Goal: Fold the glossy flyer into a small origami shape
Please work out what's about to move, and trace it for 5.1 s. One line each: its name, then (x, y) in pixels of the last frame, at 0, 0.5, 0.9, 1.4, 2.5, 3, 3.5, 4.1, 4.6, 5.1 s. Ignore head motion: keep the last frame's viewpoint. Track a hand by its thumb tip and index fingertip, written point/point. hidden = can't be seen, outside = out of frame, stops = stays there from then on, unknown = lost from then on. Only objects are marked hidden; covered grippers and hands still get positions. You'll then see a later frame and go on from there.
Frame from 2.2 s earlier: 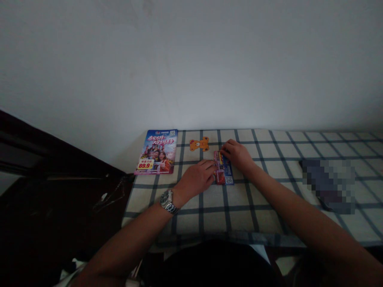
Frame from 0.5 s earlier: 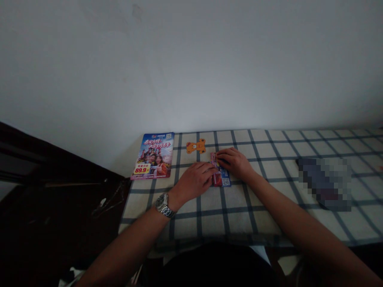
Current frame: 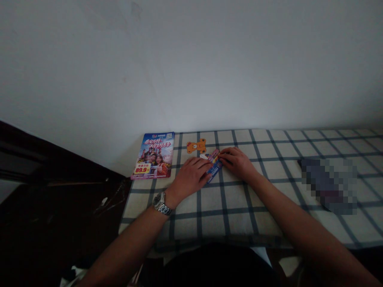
folded glossy flyer: (212, 165) (211, 161) (211, 160) (211, 159) (212, 161) (211, 162) (211, 165) (211, 165) (208, 159) (207, 158)
left hand: (211, 174)/(215, 166) (207, 172)/(210, 160) (207, 169)/(210, 161) (207, 173)/(210, 161) (200, 161)/(201, 154) (200, 162)/(200, 150) (209, 171)/(212, 165) (213, 178)/(217, 175) (208, 172)/(212, 167) (207, 171)/(210, 162)
right hand: (221, 160)/(217, 158) (221, 164)/(217, 162) (221, 169)/(216, 162) (222, 164)/(218, 163) (227, 158)/(224, 156) (223, 160)/(221, 154) (222, 162)/(218, 154) (222, 162)/(219, 159) (222, 164)/(219, 162) (220, 168)/(216, 166)

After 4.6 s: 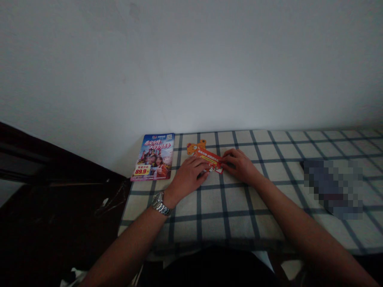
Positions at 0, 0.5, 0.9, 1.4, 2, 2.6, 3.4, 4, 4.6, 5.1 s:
right hand: (222, 165)/(219, 163) (220, 169)/(216, 168) (221, 167)/(217, 164) (221, 167)/(216, 164) (220, 170)/(216, 167) (220, 173)/(215, 169) (221, 169)/(219, 169) (220, 165)/(217, 162) stops

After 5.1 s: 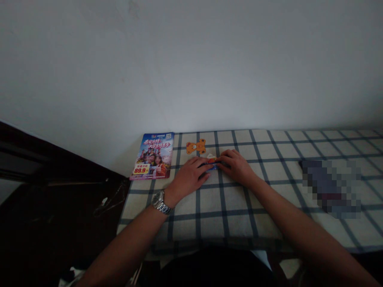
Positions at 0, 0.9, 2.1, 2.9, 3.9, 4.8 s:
left hand: (210, 175)/(215, 166) (212, 175)/(213, 167) (214, 181)/(217, 172) (207, 177)/(217, 173) stops

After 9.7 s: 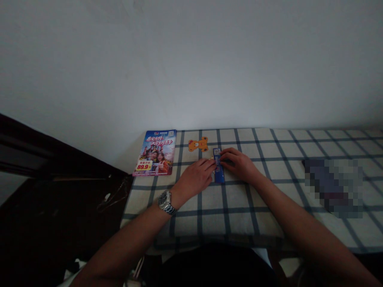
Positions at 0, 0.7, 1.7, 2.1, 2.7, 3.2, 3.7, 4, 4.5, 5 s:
right hand: (222, 163)/(220, 162) (222, 163)/(220, 163) (223, 165)/(220, 164) (223, 166)/(220, 164) (222, 165)/(219, 162) (223, 165)/(218, 161) (220, 171)/(218, 161) (220, 171)/(218, 162) (219, 172)/(218, 162) (222, 163)/(218, 162)

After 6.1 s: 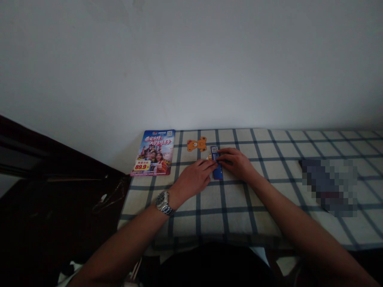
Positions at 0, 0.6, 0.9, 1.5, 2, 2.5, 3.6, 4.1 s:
right hand: (221, 162)/(217, 161) (222, 171)/(217, 161) (222, 176)/(216, 161) (222, 178)/(216, 161) (223, 169)/(218, 165) (221, 161)/(218, 160) (221, 162)/(218, 161) (220, 155)/(219, 155)

